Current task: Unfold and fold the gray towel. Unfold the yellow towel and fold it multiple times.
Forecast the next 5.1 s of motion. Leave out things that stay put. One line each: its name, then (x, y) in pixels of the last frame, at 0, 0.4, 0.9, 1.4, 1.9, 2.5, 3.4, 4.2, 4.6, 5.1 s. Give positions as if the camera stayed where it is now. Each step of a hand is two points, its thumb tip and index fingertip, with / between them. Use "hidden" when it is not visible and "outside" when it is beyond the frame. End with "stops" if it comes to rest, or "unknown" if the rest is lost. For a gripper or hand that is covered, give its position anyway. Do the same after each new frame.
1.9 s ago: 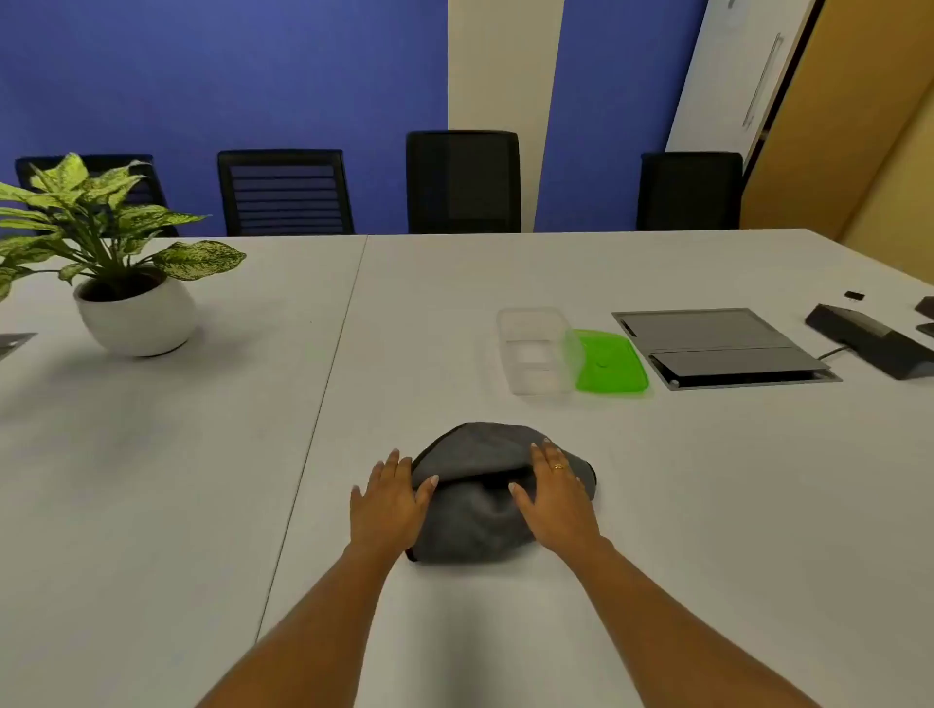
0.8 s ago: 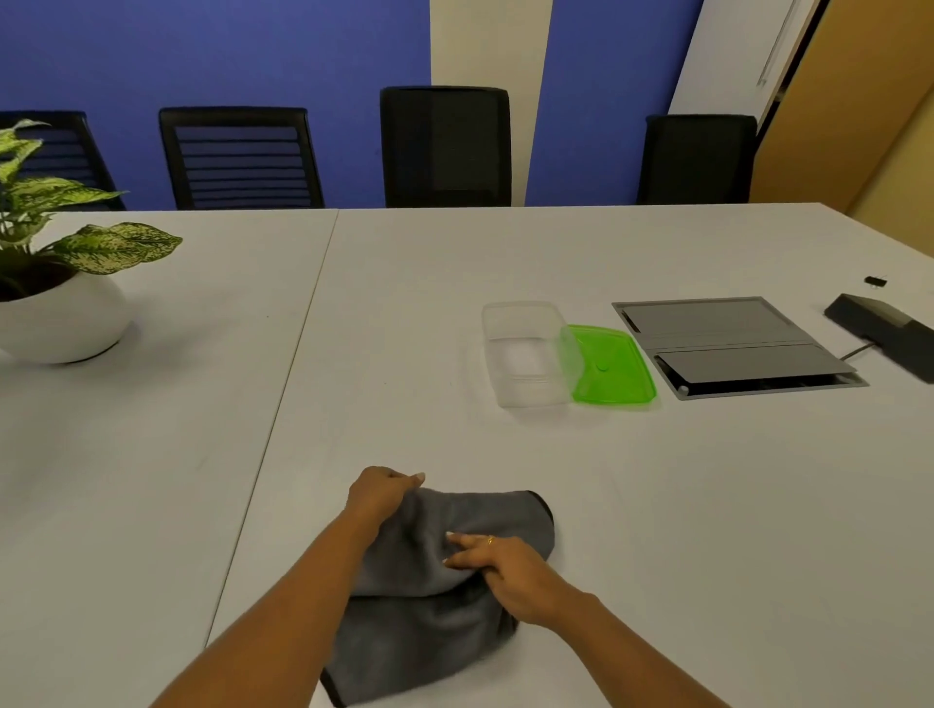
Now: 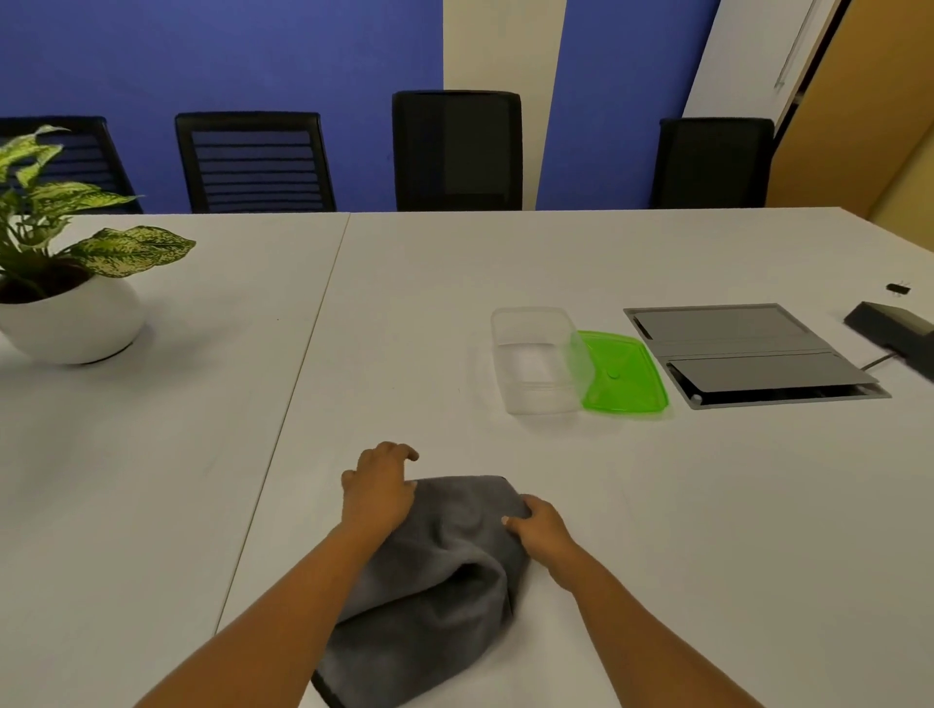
gray and yellow towel: (430, 577) (421, 575) (404, 527) (418, 424) (436, 478) (439, 616) (437, 593) (442, 587) stops
left hand: (411, 470)/(413, 444) (471, 479)/(469, 453) (371, 424)/(361, 419) (257, 286)/(271, 277) (249, 475)/(269, 461) outside (392, 673)/(369, 575) (372, 603)/(335, 565) (296, 581)/(280, 559) (293, 553)/(281, 558)
right hand: (506, 513)/(516, 496) (472, 485)/(469, 480) (526, 484)/(544, 478) (593, 338)/(574, 327) (613, 487)/(586, 487) outside (562, 474)/(548, 509) (567, 542)/(584, 526) (578, 570)/(570, 547) (589, 554)/(581, 535)

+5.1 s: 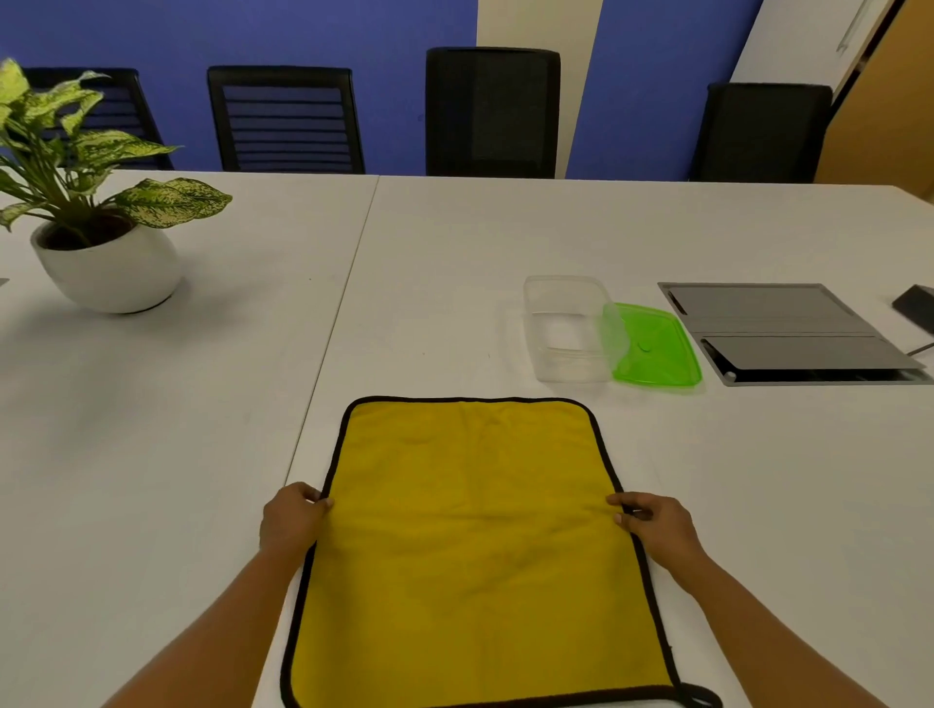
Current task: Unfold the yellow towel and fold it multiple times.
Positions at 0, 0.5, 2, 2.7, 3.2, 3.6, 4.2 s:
gray and yellow towel: (476, 540) (476, 541) (484, 518) (483, 520) (482, 523) (485, 522) (487, 575)
left hand: (330, 499)/(318, 503) (337, 524)/(332, 495) (345, 540)/(331, 550) (373, 454)/(365, 429) (367, 459)/(357, 444) (370, 460)/(370, 464) (360, 532)/(351, 537)
right hand: (617, 518)/(609, 500) (617, 523)/(616, 495) (631, 534)/(646, 552) (591, 459)/(601, 439) (599, 462)/(592, 447) (596, 473)/(594, 468) (636, 553)/(609, 540)

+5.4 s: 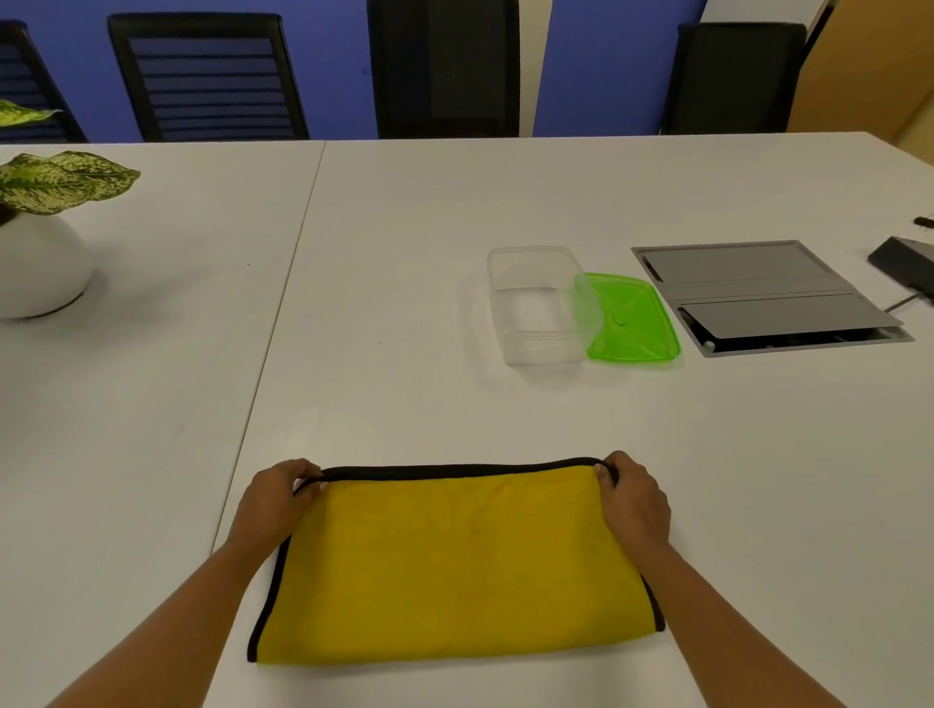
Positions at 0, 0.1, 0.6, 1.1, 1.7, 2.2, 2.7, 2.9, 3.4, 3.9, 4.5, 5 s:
gray and yellow towel: (457, 562) (456, 561) (456, 560) (454, 562) (457, 560) (457, 560) (457, 560) (457, 560) (457, 560) (457, 560) (458, 559) (477, 562)
left hand: (319, 479)/(319, 472) (322, 471)/(320, 472) (322, 471)/(318, 471) (317, 482)/(315, 469) (416, 502)/(413, 471) (428, 509)/(410, 481) (356, 538)/(317, 484) (420, 525)/(397, 507) (431, 562)/(413, 531) (343, 605)/(304, 549) (418, 604)/(398, 551) (492, 646)/(481, 599)
right hand: (605, 463)/(606, 471) (606, 465)/(605, 475) (600, 469)/(606, 470) (603, 465)/(604, 468) (500, 480)/(493, 472) (465, 496)/(468, 476) (569, 493)/(585, 464) (510, 508)/(515, 493) (466, 554)/(473, 527) (589, 558)/(597, 525) (595, 549)/(634, 548) (625, 535)/(638, 529)

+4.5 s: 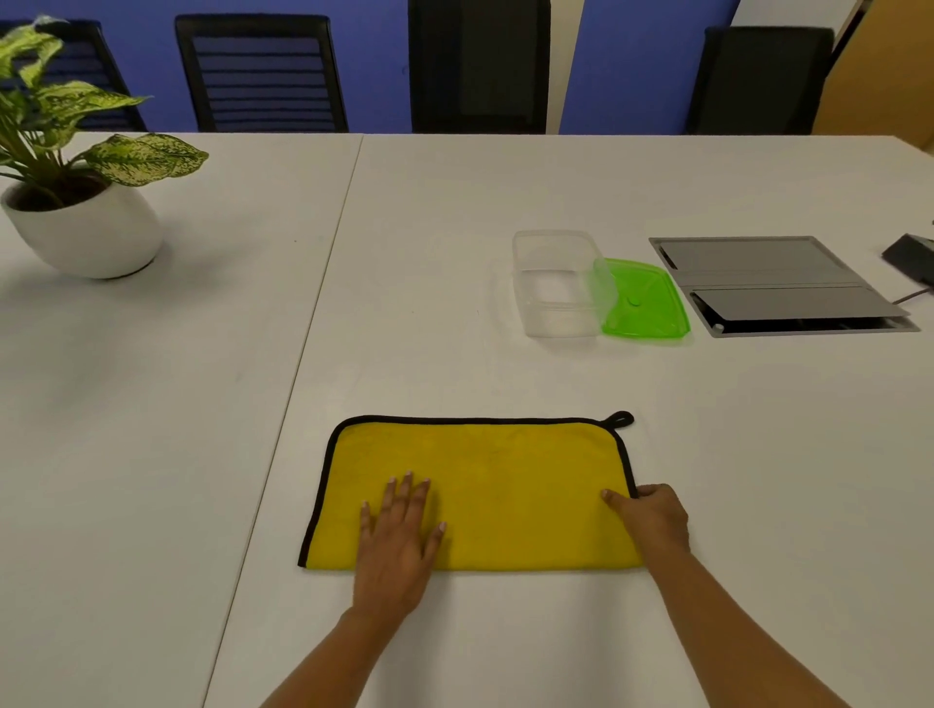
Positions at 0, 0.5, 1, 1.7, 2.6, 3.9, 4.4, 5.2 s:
gray and yellow towel: (477, 495) (494, 496) (494, 508) (438, 505) (446, 505) stops
left hand: (445, 513)/(427, 481) (506, 554)/(497, 528) (527, 453)/(533, 466) (380, 485)/(368, 472) (407, 512)/(395, 468) (411, 517)/(393, 471) (412, 517)/(391, 473) (422, 536)/(418, 506)
right hand: (600, 491)/(636, 495) (628, 478)/(640, 478) (591, 448)/(586, 434) (441, 522)/(443, 487) (438, 527)/(431, 519) (415, 476)/(408, 470) (484, 468)/(479, 433) (515, 559)/(485, 534)

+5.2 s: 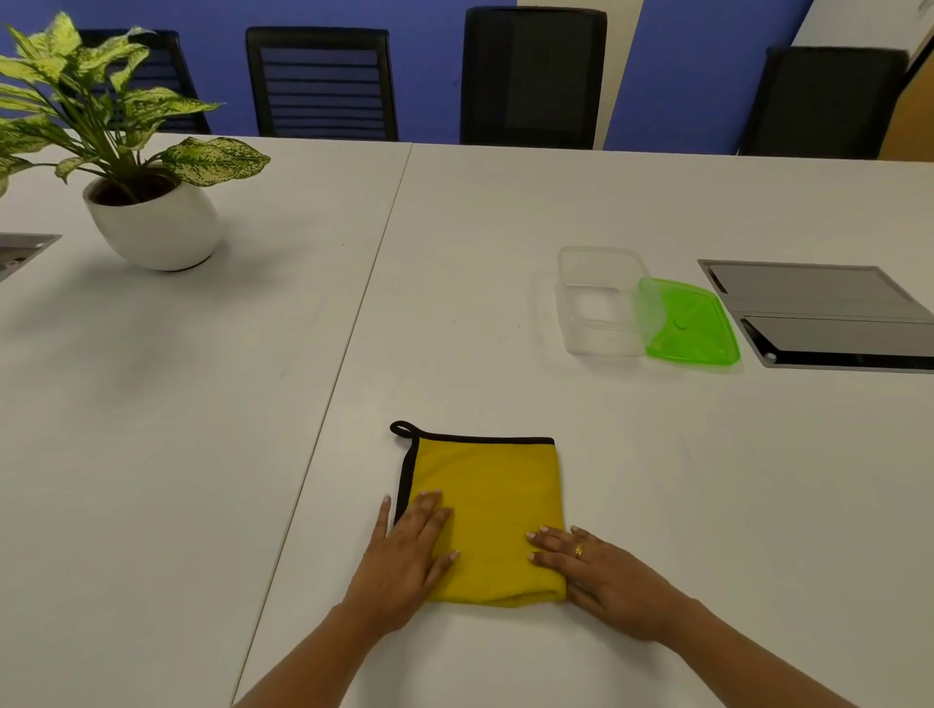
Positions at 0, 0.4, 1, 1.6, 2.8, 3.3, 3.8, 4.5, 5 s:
gray and yellow towel: (482, 518) (488, 506) (503, 509) (500, 522) (499, 519) (499, 519) (502, 521) (501, 528) (462, 468)
left hand: (454, 547)/(450, 517) (439, 605)/(444, 537) (431, 479)/(435, 491) (428, 499)/(418, 506) (484, 509)/(481, 501) (476, 503)/(456, 490) (476, 496)/(459, 500) (481, 515)/(455, 474) (388, 504)/(405, 482)
right hand: (549, 582)/(519, 552) (570, 538)/(544, 515) (578, 482)/(574, 496) (567, 494)/(578, 503) (492, 530)/(483, 502) (511, 506)/(535, 480) (543, 503)/(545, 464) (525, 512)/(538, 483) (507, 476)/(515, 448)

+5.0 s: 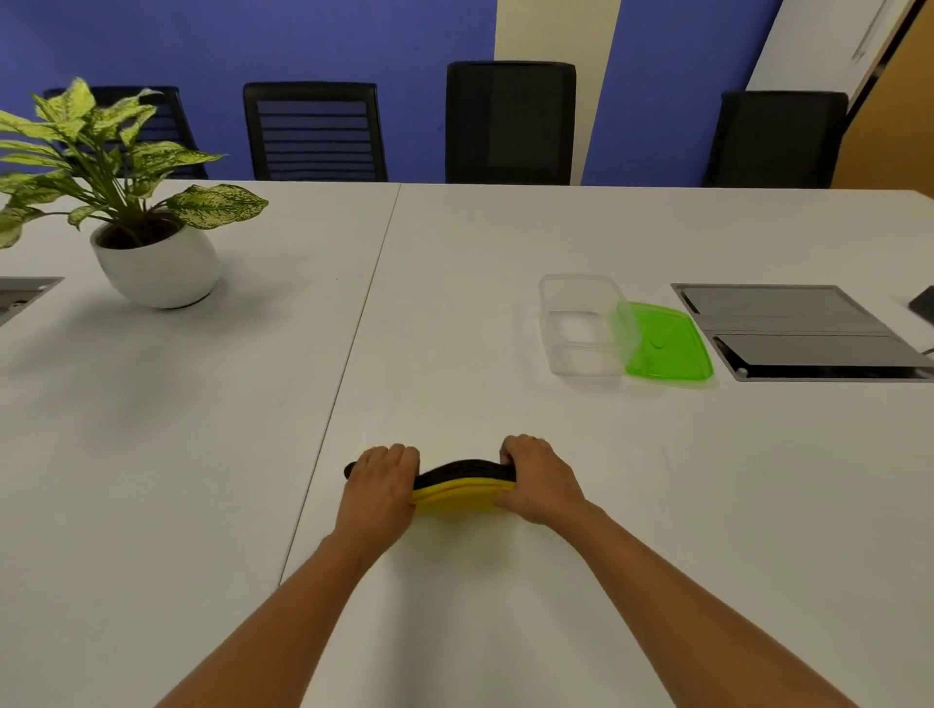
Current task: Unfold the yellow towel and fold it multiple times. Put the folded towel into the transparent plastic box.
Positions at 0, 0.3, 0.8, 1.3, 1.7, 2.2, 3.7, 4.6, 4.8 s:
gray and yellow towel: (455, 488) (424, 523) (432, 540) (428, 552) stops
transparent plastic box: (587, 324) (587, 324) (587, 324) (587, 324) (587, 324) (587, 324) (587, 324) (586, 338) (587, 360)
green plastic lid: (665, 342) (665, 342) (665, 342) (665, 342) (665, 342) (665, 342) (665, 342) (669, 366) (673, 385)
left hand: (386, 521)/(401, 499) (359, 575)/(383, 538) (430, 537)/(394, 566) (427, 548)/(424, 522) (419, 531)/(408, 509) (397, 526)/(384, 482) (556, 328)/(533, 334) (554, 360)/(552, 354) (553, 385)/(543, 376)
right hand: (498, 489)/(504, 463) (497, 559)/(472, 525) (447, 544)/(468, 568) (431, 533)/(424, 494) (442, 553)/(446, 521) (443, 539)/(464, 490) (584, 371)/(588, 339) (661, 439)/(655, 428) (668, 474)/(663, 454)

